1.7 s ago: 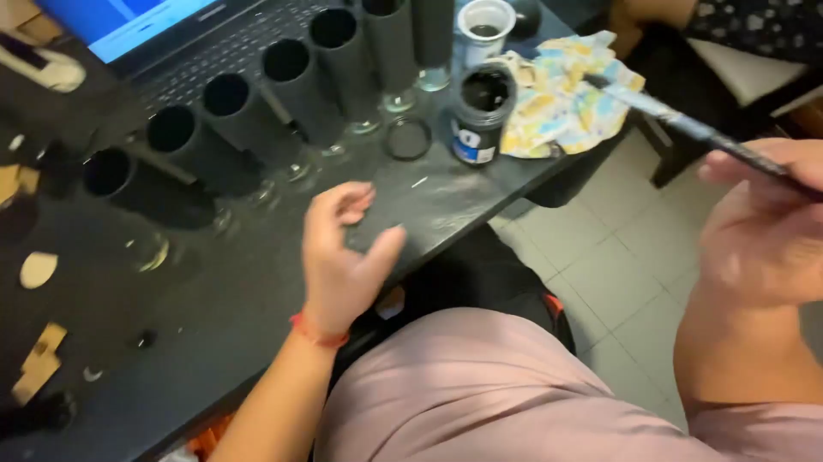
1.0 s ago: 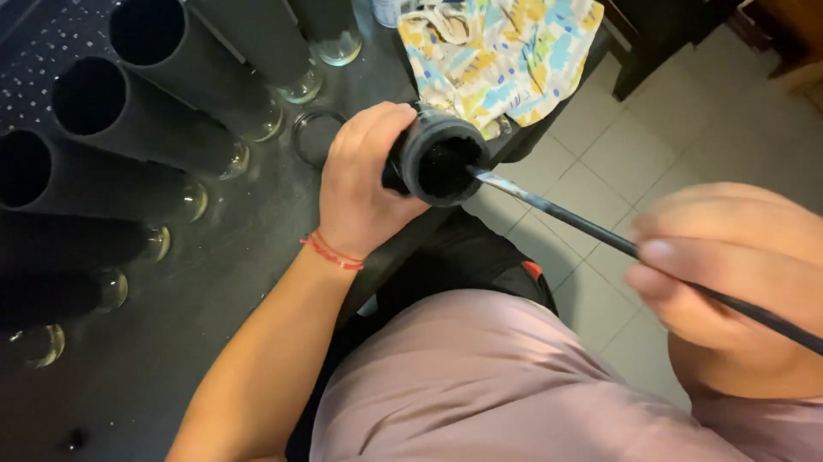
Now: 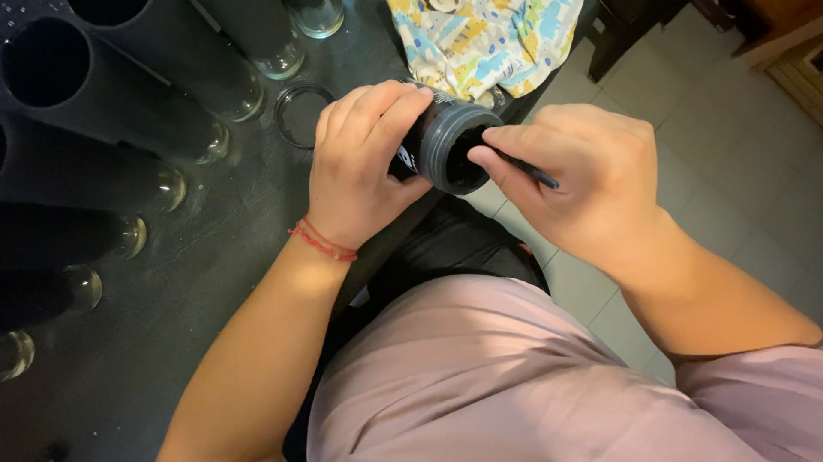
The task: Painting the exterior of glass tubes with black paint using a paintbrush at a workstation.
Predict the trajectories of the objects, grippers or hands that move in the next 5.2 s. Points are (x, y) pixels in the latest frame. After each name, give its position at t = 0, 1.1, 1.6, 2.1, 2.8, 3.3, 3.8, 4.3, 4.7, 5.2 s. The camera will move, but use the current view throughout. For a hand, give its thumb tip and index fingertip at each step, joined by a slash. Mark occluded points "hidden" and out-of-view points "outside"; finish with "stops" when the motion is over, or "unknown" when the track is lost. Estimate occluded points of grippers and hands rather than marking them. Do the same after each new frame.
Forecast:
paintbrush: (512, 159) (686, 97) (584, 110) (528, 118) (310, 418) (238, 395) (260, 409) (292, 400) (312, 394) (324, 449)
black paint jar with blue label: (440, 144) (403, 93) stops
tall glass tube with grey-black coating: (10, 357) (10, 357) (10, 357) outside (204, 286) (204, 295) (213, 284) (239, 263) (245, 255) (251, 253)
left hand: (432, 148)/(427, 98) (424, 160)/(347, 76) (44, 406)/outside outside (256, 395)/(231, 372) (264, 410)/(230, 383) (273, 399)/(236, 369) (289, 381)/(258, 329) (290, 380)/(257, 317) (291, 386)/(249, 311)
right hand: (482, 140)/(490, 146) outside/(762, 86) unknown

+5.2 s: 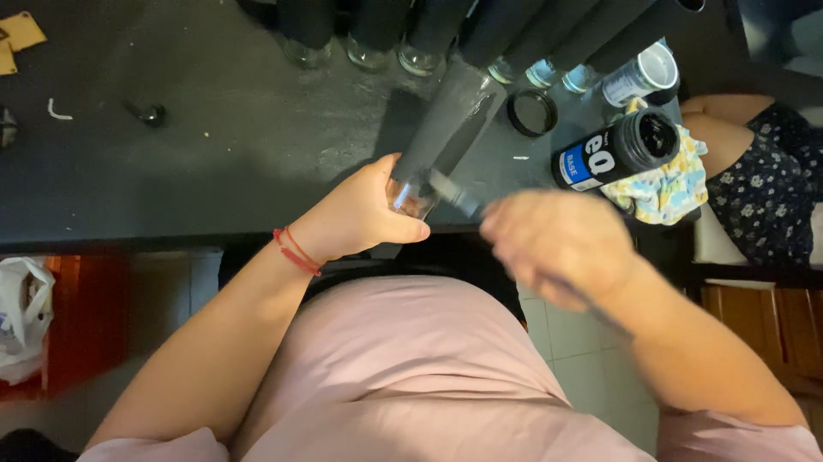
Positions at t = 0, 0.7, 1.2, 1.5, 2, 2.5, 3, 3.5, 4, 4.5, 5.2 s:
paintbrush: (530, 254) (520, 266) (582, 204) (563, 239) (553, 240) (553, 239) (554, 237) (544, 278) (581, 221) (605, 217) (566, 276)
tall glass tube with grey-black coating: (445, 141) (449, 141) (448, 152) (442, 151) (444, 159) (436, 151) (440, 158) (440, 162) (440, 163) (447, 175) (447, 173)
left hand: (427, 231)/(418, 169) (437, 230)/(404, 166) (434, 234)/(410, 167) (421, 230)/(427, 185) (404, 231)/(418, 215) (393, 217)/(366, 235) (394, 224)/(367, 235) (386, 224)/(359, 235) (378, 226)/(379, 238) (390, 243)/(410, 236) (400, 248)/(419, 230)
right hand: (516, 262)/(503, 246) (488, 262)/(480, 245) (524, 237)/(519, 217) (566, 212)/(559, 186) (511, 321)/(489, 289) (541, 232)/(525, 210) (546, 228)/(547, 234) (538, 266)/(528, 261) (573, 241)/(578, 251) (605, 228)/(608, 228) (557, 264)/(564, 264)

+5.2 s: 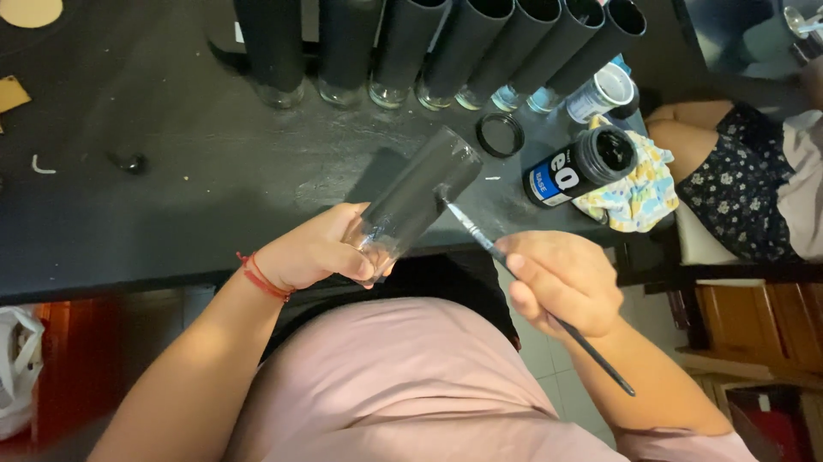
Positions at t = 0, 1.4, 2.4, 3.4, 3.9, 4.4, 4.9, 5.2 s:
paintbrush: (534, 293) (516, 297) (544, 240) (604, 233) (603, 253) (593, 246) (619, 221) (711, 264)
tall glass tube with grey-black coating: (413, 201) (428, 193) (430, 195) (422, 202) (419, 198) (421, 200) (429, 204) (422, 195)
left hand: (376, 275)/(394, 256) (404, 273)/(400, 221) (420, 271)/(393, 220) (398, 279)/(394, 251) (391, 279)/(398, 246) (399, 277)/(402, 240) (402, 276)/(394, 254) (408, 274)/(389, 203)
right hand: (525, 281)/(532, 281) (500, 285)/(500, 283) (502, 231)/(511, 235) (588, 211)/(580, 223) (593, 231)/(589, 238) (574, 234)/(571, 249) (594, 201)/(587, 217) (771, 296)/(722, 255)

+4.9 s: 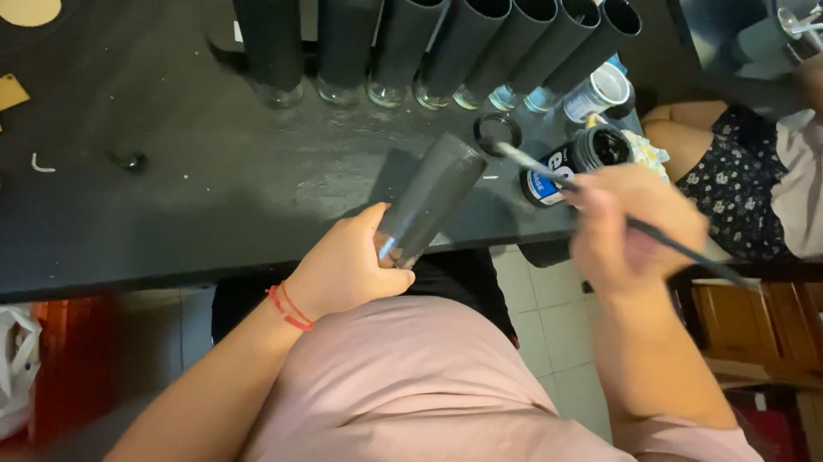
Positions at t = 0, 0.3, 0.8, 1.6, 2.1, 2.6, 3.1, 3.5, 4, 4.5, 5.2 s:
paintbrush: (617, 216) (708, 258) (731, 217) (701, 124) (678, 124) (816, 177) (648, 216) (669, 277) (690, 353) (756, 262) (730, 347)
tall glass tube with grey-black coating: (430, 200) (423, 192) (439, 171) (465, 184) (454, 187) (480, 192) (514, 191) (524, 188) (526, 188) (533, 195) (508, 194)
left hand: (402, 272)/(394, 250) (409, 270)/(389, 200) (391, 226)/(428, 241) (451, 280)/(468, 249) (447, 281)/(457, 239) (447, 262)/(481, 260) (460, 262)/(466, 281) (510, 278)/(465, 282) (508, 285)/(471, 290) (512, 293)/(468, 290) (487, 291)/(460, 286)
right hand: (593, 196)/(586, 211) (766, 288)/(719, 249) (759, 240)/(755, 227) (679, 130)/(674, 148) (666, 122)/(659, 139) outside (678, 244)/(688, 238) (678, 284)/(671, 281) (624, 338)/(632, 304) (710, 255)/(727, 217) (711, 333)/(683, 331)

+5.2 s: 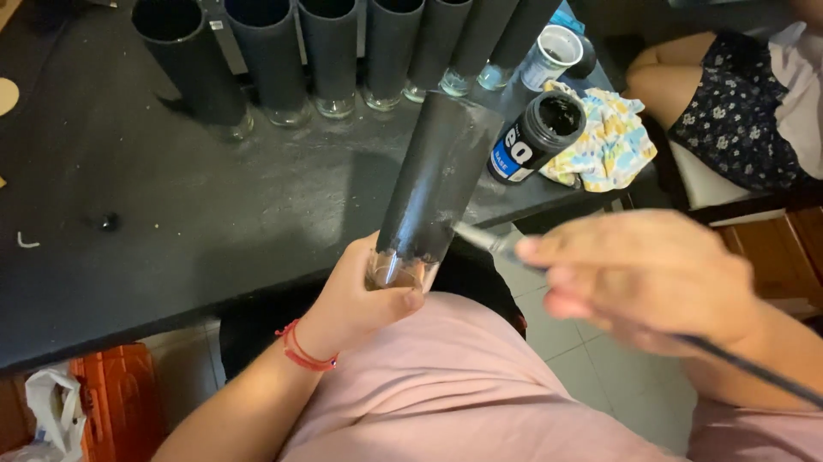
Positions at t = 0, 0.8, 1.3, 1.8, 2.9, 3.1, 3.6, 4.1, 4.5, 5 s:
paintbrush: (637, 314) (683, 259) (689, 244) (700, 233) (657, 275) (607, 358) (645, 244) (601, 314) (605, 277) (596, 296)
tall glass tube with grey-black coating: (432, 195) (439, 207) (439, 216) (435, 229) (441, 206) (433, 186) (434, 190) (438, 191) (429, 183) (429, 181)
left hand: (425, 293)/(405, 292) (428, 306)/(422, 285) (407, 319)/(406, 308) (395, 335)/(436, 301) (428, 312)/(417, 301) (420, 299)/(400, 293) (424, 300)/(400, 282) (427, 298)/(392, 283) (425, 287)/(392, 278) (421, 284)/(390, 274)
right hand: (612, 305)/(600, 304) (634, 232)/(604, 194) (668, 249)/(622, 206) (675, 243)/(675, 212) (619, 270)/(630, 247) (555, 349)/(536, 319) (618, 245)/(625, 222) (571, 318)/(548, 278) (560, 263)/(555, 244) (541, 277)/(535, 263)

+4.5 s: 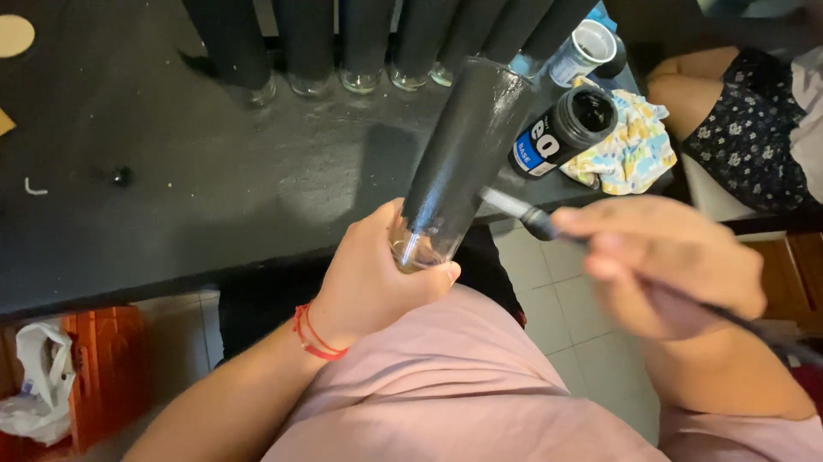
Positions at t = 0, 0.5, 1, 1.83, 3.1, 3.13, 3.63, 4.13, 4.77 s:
paintbrush: (643, 273) (633, 292) (642, 277) (777, 202) (668, 104) (667, 104) (642, 96) (667, 105) (723, 164)
tall glass tube with grey-black coating: (462, 164) (461, 162) (469, 163) (451, 169) hidden hidden hidden hidden (505, 115)
left hand: (446, 270)/(414, 258) (442, 267)/(412, 254) (439, 273)/(416, 262) (424, 272)/(441, 264) unknown
right hand: (596, 256)/(593, 236) (574, 268)/(570, 254) (608, 272)/(612, 253) outside/(786, 200) (638, 96)/(637, 83) (637, 96)/(635, 83) (614, 96)/(612, 83) (669, 105)/(658, 103) (778, 182)/(781, 165)

